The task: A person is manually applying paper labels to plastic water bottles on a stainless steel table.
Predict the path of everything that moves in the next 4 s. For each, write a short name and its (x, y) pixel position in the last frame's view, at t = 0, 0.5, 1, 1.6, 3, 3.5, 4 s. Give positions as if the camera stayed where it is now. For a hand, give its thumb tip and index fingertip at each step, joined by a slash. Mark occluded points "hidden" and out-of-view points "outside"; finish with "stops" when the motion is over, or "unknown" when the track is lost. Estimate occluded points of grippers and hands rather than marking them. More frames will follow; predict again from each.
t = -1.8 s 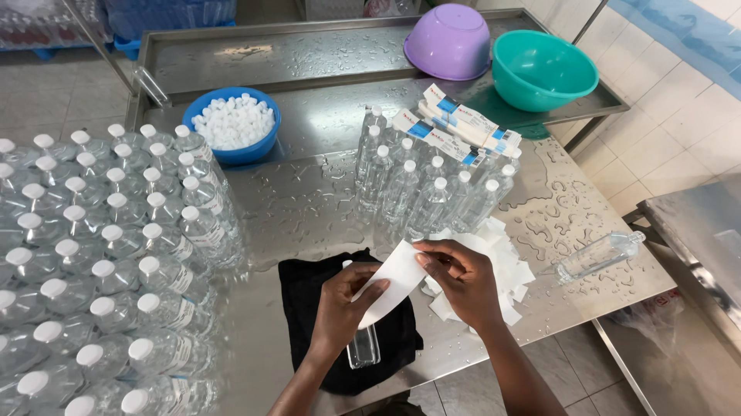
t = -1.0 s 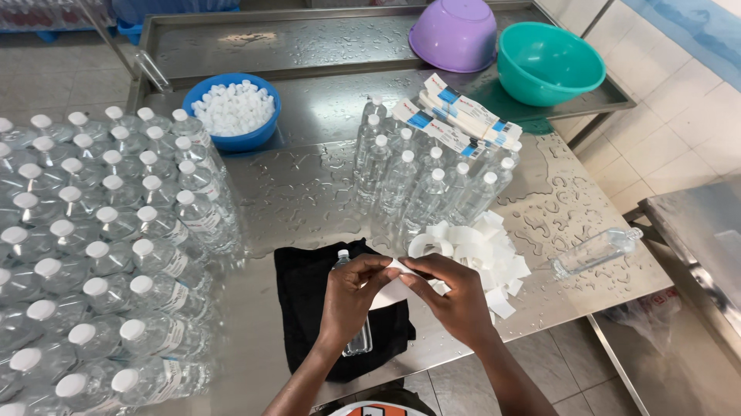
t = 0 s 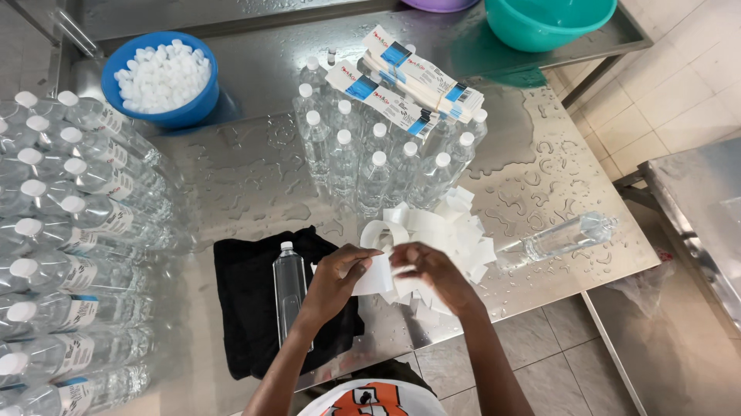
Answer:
white and blue bottle label: (370, 275) (374, 273) (366, 271) (310, 281) (338, 272) (382, 266) (423, 260)
left hand: (373, 261)/(382, 253) (358, 266)/(362, 255) (335, 293)/(344, 280) (273, 273)/(286, 266) (291, 263)/(305, 255) (350, 263)/(368, 256) (365, 244)/(375, 244)
right hand: (409, 251)/(395, 247) (382, 272)/(381, 278) (346, 290)/(341, 291) (365, 298)/(367, 298) (372, 283)/(370, 295) (418, 276)/(411, 288) (483, 281)/(480, 291)

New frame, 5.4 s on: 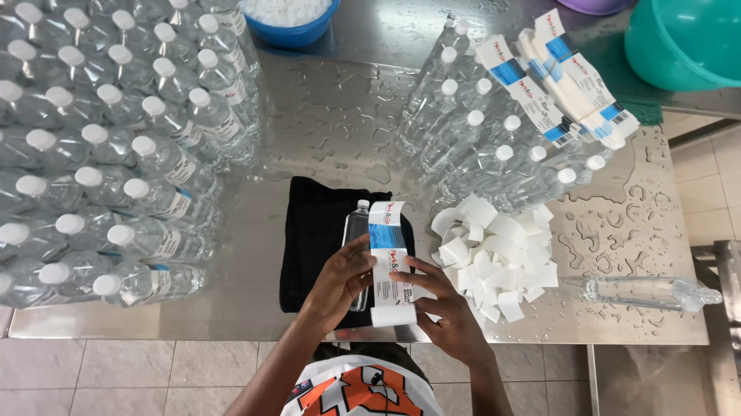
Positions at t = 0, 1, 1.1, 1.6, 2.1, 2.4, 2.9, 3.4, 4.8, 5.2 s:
clear plastic water bottle: (358, 248) (358, 248) (358, 248) (358, 248) (358, 248) (358, 248) (358, 248) (357, 256) (367, 236) (365, 237)
white and blue bottle label: (390, 263) (372, 251) (369, 251) (364, 238) (362, 234) (362, 233) (361, 235) (361, 236) (354, 239) (350, 241)
left hand: (371, 259)/(373, 238) (351, 247)/(357, 243) (347, 249)/(351, 243) (337, 232)/(332, 229) (338, 225)/(337, 230) (336, 226)/(335, 230) (338, 226)/(336, 229) (344, 229)/(345, 233) (348, 240)/(332, 205) (351, 250)/(330, 216)
right hand: (413, 304)/(422, 322) (388, 266)/(375, 269) (385, 254)/(380, 269) (394, 237)/(391, 239) (392, 234)/(389, 235) (391, 233)/(389, 235) (390, 234)/(388, 236) (382, 236)/(380, 238) (399, 249)/(396, 232) (401, 226)/(379, 204)

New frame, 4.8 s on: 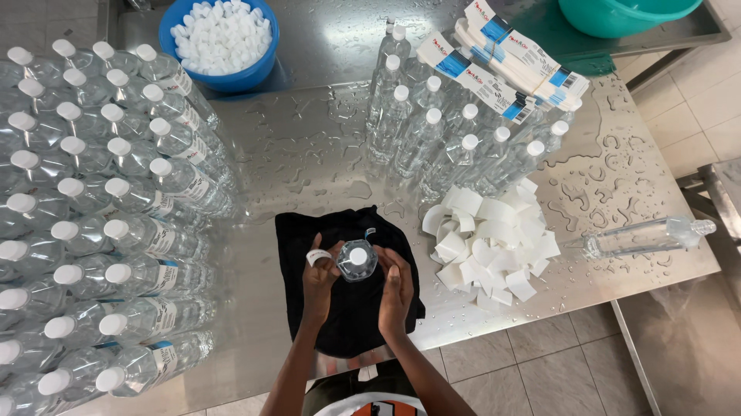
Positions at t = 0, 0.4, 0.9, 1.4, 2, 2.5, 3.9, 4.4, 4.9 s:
clear plastic water bottle: (358, 261) (356, 262) (356, 257) (361, 253) (356, 266) (297, 263) hidden hidden hidden
clear plastic water bottle: (389, 128) (389, 128) (389, 128) (389, 128) (389, 128) (389, 128) (389, 128) (378, 132) (373, 133)
white and blue bottle label: (347, 265) (344, 268) (344, 266) (353, 262) (359, 271) (315, 264) hidden hidden hidden
left hand: (342, 267)/(319, 236) (347, 276)/(320, 247) (350, 293)/(331, 270) (334, 280)/(333, 248) (329, 251)/(366, 241) (257, 292)/(287, 275) (392, 167)/(370, 136) (387, 140)/(366, 102) (380, 137)/(345, 111)
right hand: (393, 264)/(387, 247) (389, 241)/(364, 224) (390, 230)/(352, 224) (339, 287)/(359, 245) (344, 283)/(364, 248) (307, 282)/(319, 262) (476, 196)/(461, 169) (504, 122)/(502, 116) (532, 104)/(530, 95)

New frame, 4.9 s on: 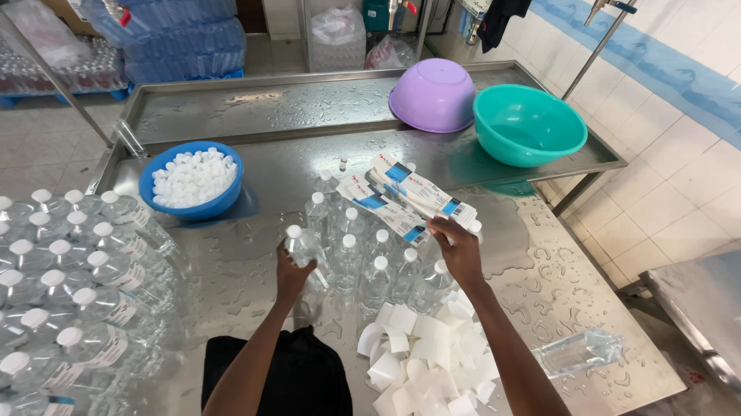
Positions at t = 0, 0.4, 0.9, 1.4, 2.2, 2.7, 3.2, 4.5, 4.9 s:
clear plastic water bottle: (307, 258) (252, 332) (268, 415) stops
white and blue bottle label: (383, 210) (340, 266) (309, 343) (275, 392) outside outside (324, 415) outside (319, 403)
white label backing paper: hidden hidden hidden hidden hidden hidden (391, 383) (453, 356) (438, 337)
left hand: (315, 260)/(285, 238) (240, 319)/(237, 308) (280, 385)/(264, 396) (194, 385)/(235, 361) outside/(223, 411) outside/(269, 412) outside/(292, 410) outside (314, 403)/(313, 401)
right hand: (432, 232)/(427, 225) (401, 288)/(399, 274) (343, 340)/(353, 311) (351, 345)/(362, 317) outside/(243, 405) outside/(295, 398) (415, 371)/(413, 369) (442, 355)/(438, 374) (428, 356)/(436, 347)

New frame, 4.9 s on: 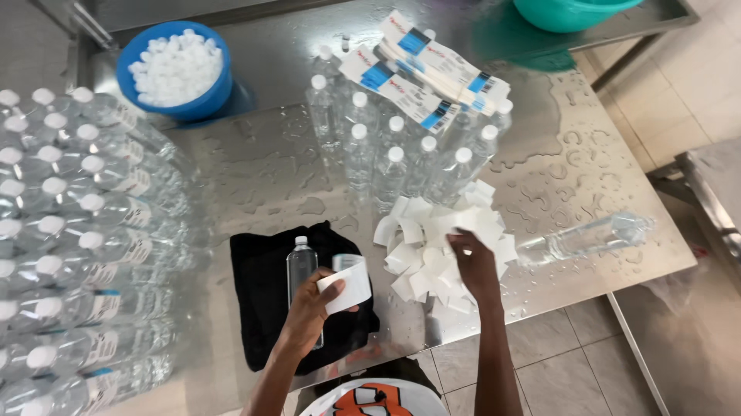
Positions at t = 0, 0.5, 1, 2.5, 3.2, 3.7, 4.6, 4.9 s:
white and blue bottle label: (346, 284) (359, 304) (366, 322) (439, 268) (391, 310) (350, 276) (299, 301) (304, 277)
white label backing paper: (461, 222) (440, 232) (440, 232) hidden hidden hidden hidden hidden
left hand: (342, 284)/(340, 283) (339, 288)/(329, 262) (351, 308)/(357, 300) (433, 306)/(437, 289) (357, 335)/(375, 329) (313, 337)/(323, 308) (269, 304)/(282, 296) (276, 275)/(275, 276)
right hand: (449, 240)/(456, 232) (364, 296)/(367, 295) (360, 308)/(362, 308) (469, 248)/(460, 258) (424, 281)/(413, 289) (357, 285)/(365, 291) (322, 291)/(317, 291) (325, 268)/(327, 272)

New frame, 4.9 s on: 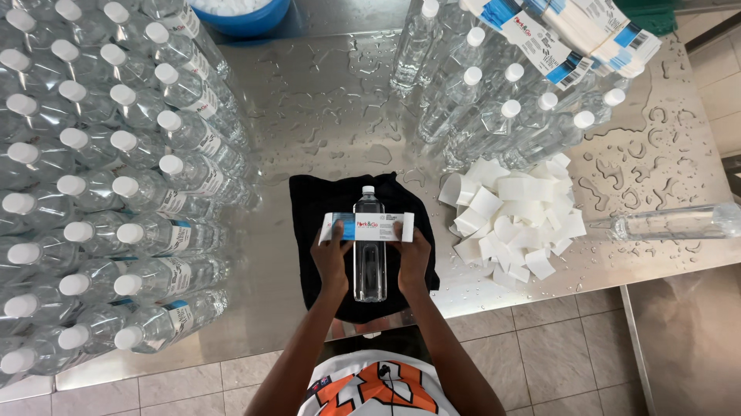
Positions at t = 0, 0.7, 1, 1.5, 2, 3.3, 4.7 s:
clear plastic water bottle: (369, 247) (369, 247) (369, 247) (369, 242) (374, 219) (375, 235) (376, 233)
white and blue bottle label: (368, 228) (371, 219) (371, 220) (370, 219) (374, 224) (362, 241) (368, 239)
left hand: (341, 223)/(332, 222) (348, 214)/(339, 217) (349, 215)/(343, 220) (354, 214)/(353, 217) (355, 213)/(356, 212) (383, 250)/(347, 222) (363, 262)/(351, 228)
right hand: (396, 221)/(393, 226) (398, 215)/(399, 215) (396, 214)/(396, 216) (387, 212)/(385, 215) (393, 196)/(391, 182) (412, 216)/(383, 196) (359, 256)/(369, 221)

